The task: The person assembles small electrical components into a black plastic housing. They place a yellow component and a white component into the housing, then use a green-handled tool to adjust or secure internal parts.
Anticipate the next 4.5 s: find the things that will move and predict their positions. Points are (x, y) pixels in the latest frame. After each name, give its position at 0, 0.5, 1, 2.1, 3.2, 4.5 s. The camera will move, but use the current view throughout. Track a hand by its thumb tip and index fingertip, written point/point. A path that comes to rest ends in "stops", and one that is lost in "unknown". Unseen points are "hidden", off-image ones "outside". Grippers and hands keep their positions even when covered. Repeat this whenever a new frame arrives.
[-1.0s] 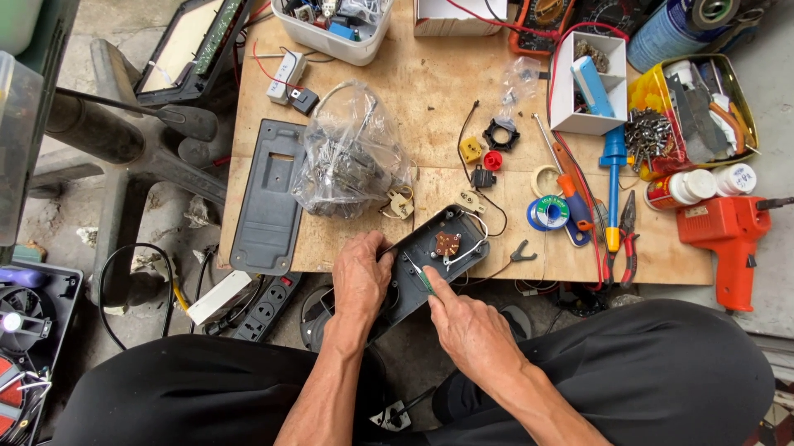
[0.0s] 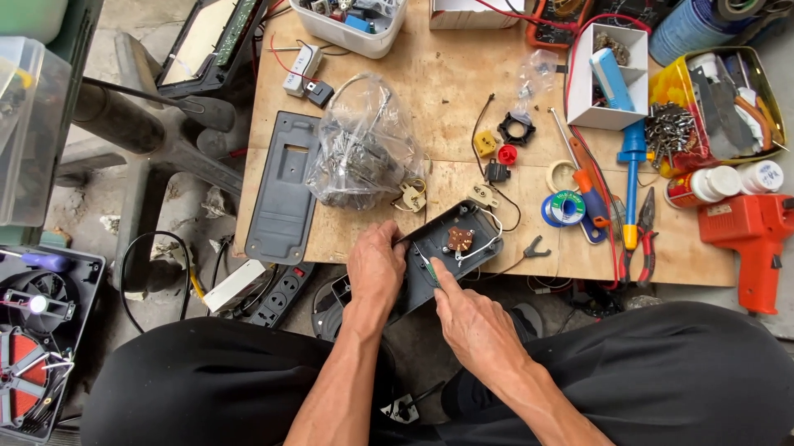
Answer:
right hand: (437, 303)/(434, 258) (440, 312)/(438, 264) (438, 307)/(438, 263) (437, 299)/(446, 269) (439, 298)/(438, 258) (441, 300)/(439, 261)

